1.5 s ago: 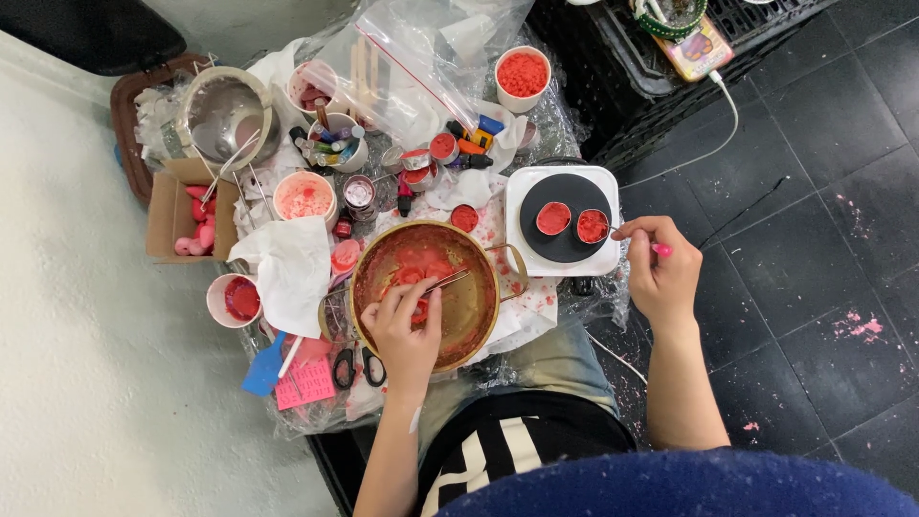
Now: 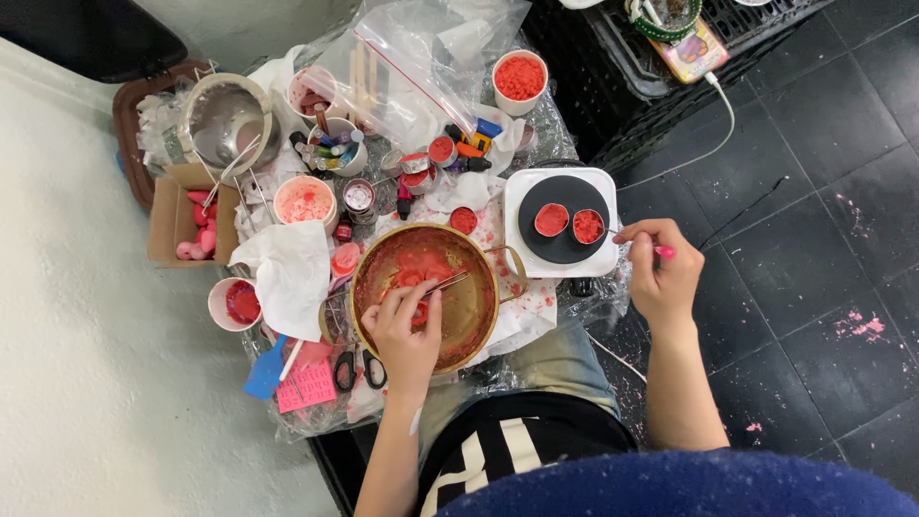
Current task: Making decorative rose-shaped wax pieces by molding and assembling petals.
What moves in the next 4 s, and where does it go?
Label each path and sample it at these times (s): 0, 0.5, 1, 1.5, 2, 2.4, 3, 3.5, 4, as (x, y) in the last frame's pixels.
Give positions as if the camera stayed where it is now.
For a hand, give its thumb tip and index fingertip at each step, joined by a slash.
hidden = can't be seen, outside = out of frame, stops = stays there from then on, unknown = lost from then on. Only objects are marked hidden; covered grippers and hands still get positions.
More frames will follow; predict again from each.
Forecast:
right hand: (645, 231)/(631, 232) (644, 235)/(629, 238) (645, 238)/(630, 241) (639, 239)/(625, 242) (630, 239)/(616, 244) (633, 234)/(616, 237) stops

